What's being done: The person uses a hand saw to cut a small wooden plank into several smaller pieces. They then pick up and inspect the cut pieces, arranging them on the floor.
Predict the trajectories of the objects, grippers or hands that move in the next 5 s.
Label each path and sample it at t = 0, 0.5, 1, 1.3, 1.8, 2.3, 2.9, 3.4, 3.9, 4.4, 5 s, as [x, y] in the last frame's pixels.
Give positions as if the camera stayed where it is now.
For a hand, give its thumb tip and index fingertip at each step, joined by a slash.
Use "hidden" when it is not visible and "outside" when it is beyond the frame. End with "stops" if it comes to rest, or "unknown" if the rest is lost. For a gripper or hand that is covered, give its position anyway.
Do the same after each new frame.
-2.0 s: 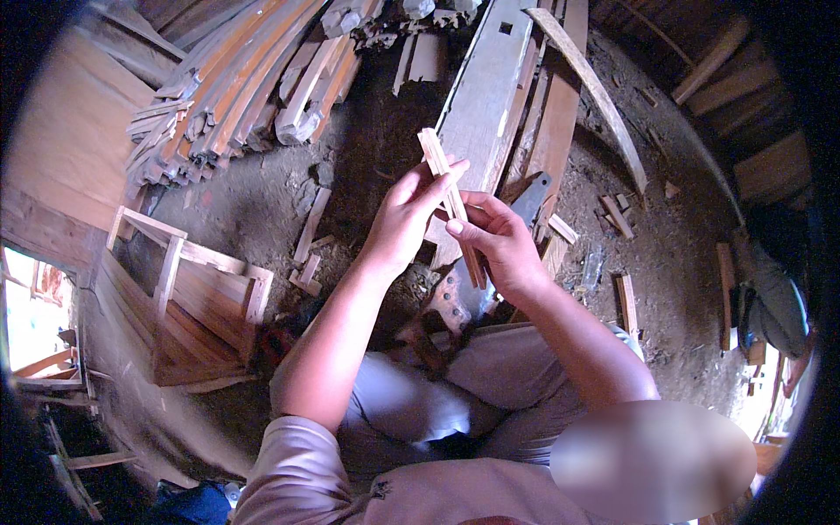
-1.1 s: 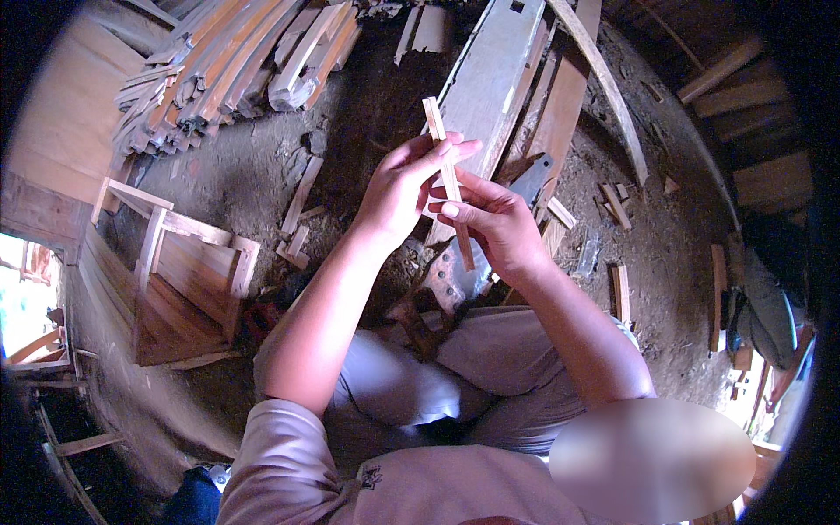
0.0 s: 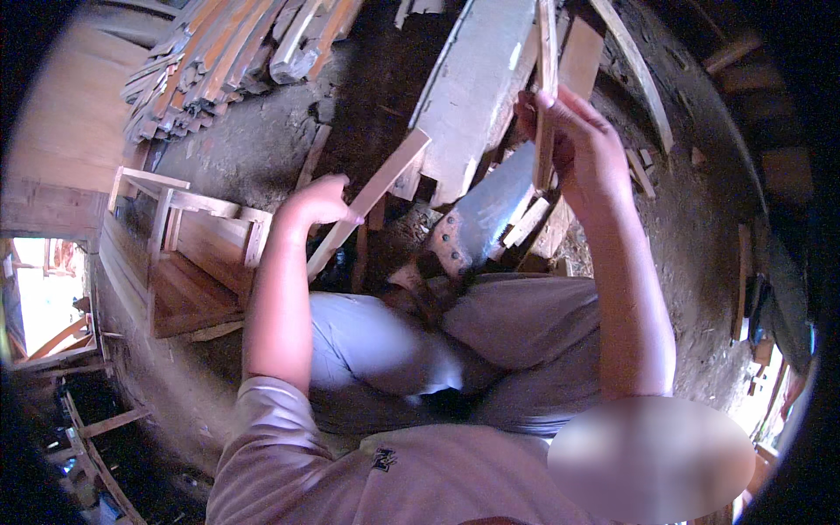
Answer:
short wooden slat: [546, 92] [634, 108] [635, 93] [638, 95] [651, 90] [517, 51] [605, 34] [670, 262] [648, 267] hidden hidden
long pale wooden strip: [369, 197] [329, 185] [332, 207] [332, 207] [318, 177] [487, 49] [483, 91] stops
left hand: [359, 217]/[347, 186] [333, 185]/[331, 169] [261, 138]/[260, 137] [307, 218]/[306, 215] [308, 188]/[309, 185] [439, 67]/[431, 70] [369, 113]/[359, 132] [350, 277]/[338, 282] [322, 279]/[309, 274] [355, 288]/[335, 274] [349, 283]/[330, 267]
right hand: [545, 95]/[530, 86] [650, 84]/[632, 71] [640, 86]/[622, 77] [642, 92]/[626, 84] [658, 93]/[639, 82] [504, 95]/[510, 70] [593, 64]/[588, 53] [657, 278]/[666, 271] [639, 286]/[649, 278] [634, 281]/[644, 273] [636, 279]/[648, 270]

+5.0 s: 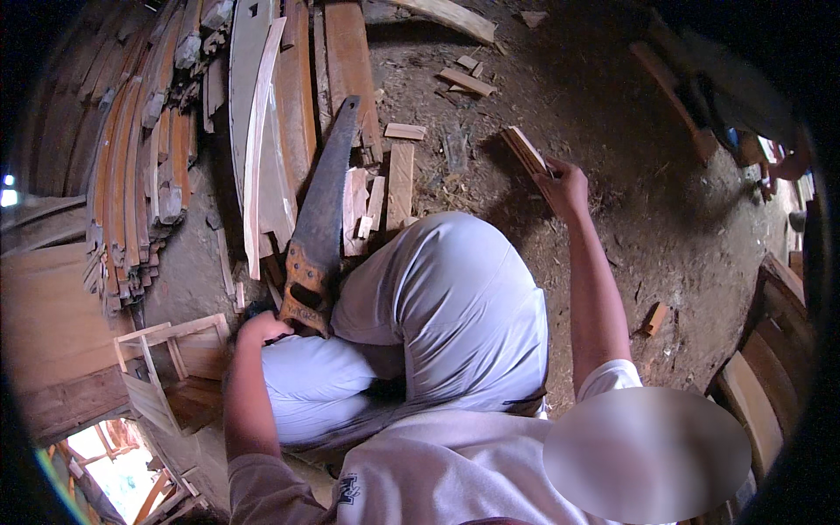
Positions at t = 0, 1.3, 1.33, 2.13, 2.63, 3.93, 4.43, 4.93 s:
bundle of short wooden slats: [534, 163] [538, 170] [538, 170] [545, 157] hidden [446, 53] [236, 199] [233, 212]
short wooden slat: [224, 262] [224, 262] [224, 262] [224, 262] [224, 262] [222, 265] [244, 217] [245, 211]
left hand: [291, 333]/[277, 329] [235, 340]/[240, 347] [235, 340]/[240, 346] [238, 342]/[244, 347] [230, 340]/[238, 343] [231, 271]/[229, 266] [251, 233]/[260, 218] [260, 231]/[265, 216]
right hand: [536, 176]/[547, 158] [546, 171]/[558, 164] [546, 172]/[559, 164] [562, 186]/[567, 162] [574, 173]/[581, 146] [484, 92]/[493, 59] [256, 203]/[261, 190] [256, 217]/[259, 201]

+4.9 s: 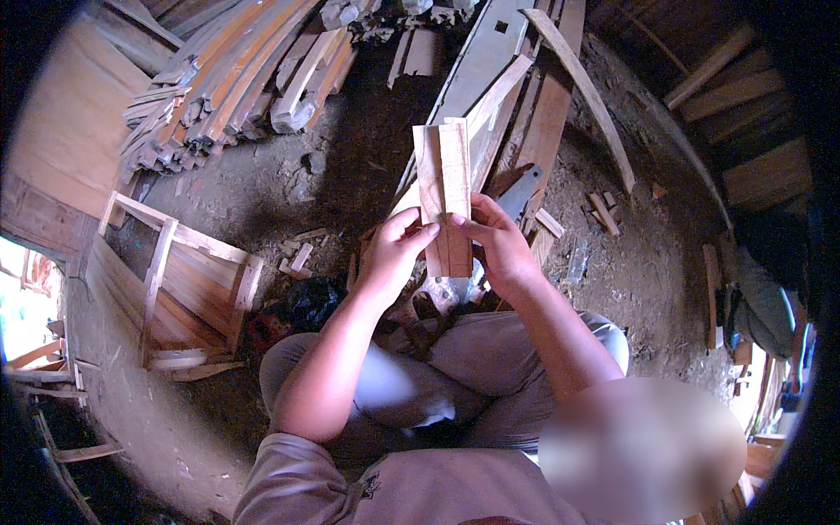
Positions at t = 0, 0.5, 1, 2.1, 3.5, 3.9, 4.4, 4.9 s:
short wooden slat: hidden hidden hidden hidden [513, 176] [524, 183] [474, 195] [477, 204]
bundle of short wooden slats: [454, 197] [459, 202] [453, 203] [450, 212] [455, 227] [444, 214] [424, 198] [427, 197]
left hand: [436, 228]/[439, 215] [446, 229]/[441, 215] [454, 245]/[446, 221] [448, 258]/[449, 229] [455, 267]/[460, 245] [447, 254]/[454, 236] [429, 234]/[437, 214] [430, 241]/[435, 222]
right hand: [456, 216]/[454, 200] [456, 218]/[460, 203] [454, 219]/[464, 198] [445, 239]/[446, 214] [502, 174]/[497, 177] [512, 183]/[507, 186] [439, 238]/[451, 219] [444, 231]/[452, 222]

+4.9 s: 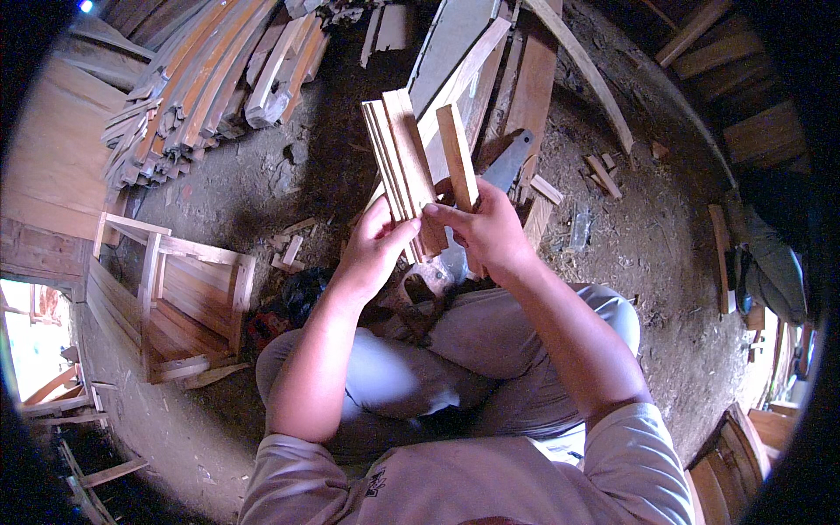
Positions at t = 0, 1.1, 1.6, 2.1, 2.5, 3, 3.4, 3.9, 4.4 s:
short wooden slat: [461, 177] [469, 179] [446, 161] [423, 191] [413, 201] [414, 198] [413, 197] [434, 173] [428, 185]
bundle of short wooden slats: [406, 175] [349, 178] [397, 170] [404, 166] [407, 169] [412, 165] [413, 166] [400, 171] [410, 174]
left hand: [414, 221]/[418, 201] [369, 205]/[372, 180] [425, 224]/[420, 195] [419, 239]/[412, 199] [422, 235]/[417, 202] [426, 239]/[422, 199] [427, 248]/[425, 198] [425, 241]/[424, 207] [431, 242]/[421, 201]
right hand: [427, 210]/[436, 198] [465, 188]/[464, 192] [423, 206]/[428, 191] [430, 226]/[433, 218] [430, 231]/[437, 222] [431, 229]/[441, 224] [426, 227]/[439, 223] [436, 216]/[436, 213] [431, 226]/[436, 217]

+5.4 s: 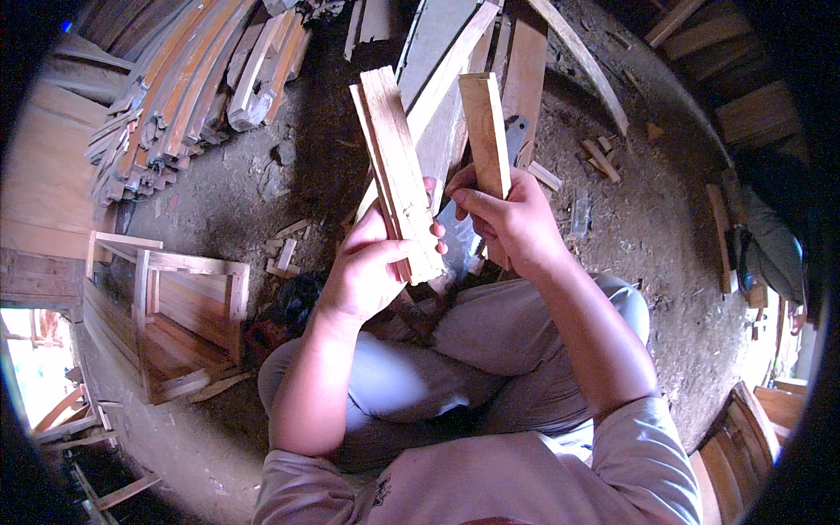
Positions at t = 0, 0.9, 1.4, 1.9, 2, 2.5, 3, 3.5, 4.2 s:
short wooden slat: [488, 157] [465, 174] [468, 171] [468, 173] [467, 174] [463, 174] [467, 170] [474, 170] [482, 150]
bundle of short wooden slats: [396, 177] [422, 185] [421, 182] [419, 184] [419, 185] [421, 185] [425, 181] [432, 180] [447, 173]
left hand: [409, 240]/[421, 181] [431, 238]/[432, 202] [428, 218]/[433, 193] [426, 215]/[430, 200] [425, 215]/[431, 200] [421, 214]/[430, 196] [421, 213]/[427, 197] [434, 217]/[436, 199] [454, 206]/[443, 202]
right hand: [457, 191]/[456, 199] [424, 198]/[437, 187] [429, 195]/[436, 185] [430, 196]/[436, 187] [429, 197]/[435, 188] [426, 198]/[430, 192] [430, 194]/[432, 186] [437, 193]/[438, 185] [467, 176]/[459, 178]

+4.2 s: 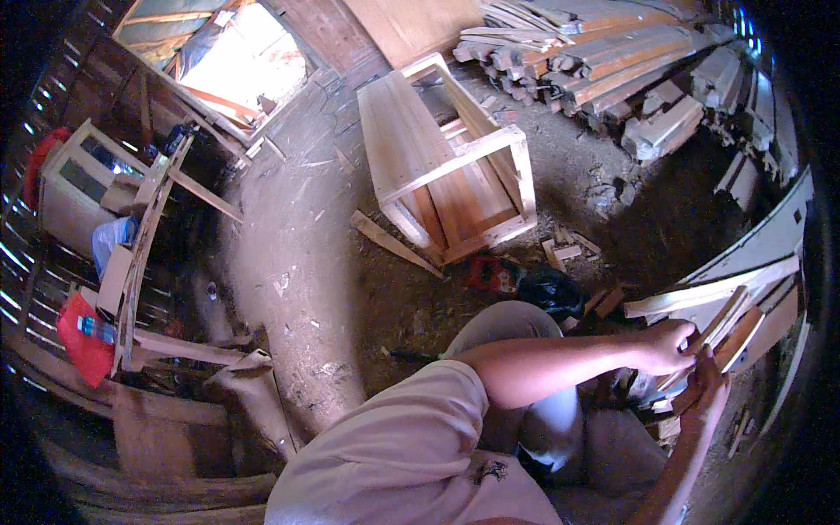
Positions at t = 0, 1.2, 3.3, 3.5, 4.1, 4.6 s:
short wooden slat: [728, 348] [719, 355] [735, 363] stops
bundle of short wooden slats: [706, 337] [698, 334] [693, 366] stops
left hand: [693, 360]/[688, 349] [682, 352]/[686, 342] [670, 381]/[681, 371] stops
right hand: [710, 352]/[703, 346] [698, 347]/[702, 341] [718, 343]/[716, 359] stops

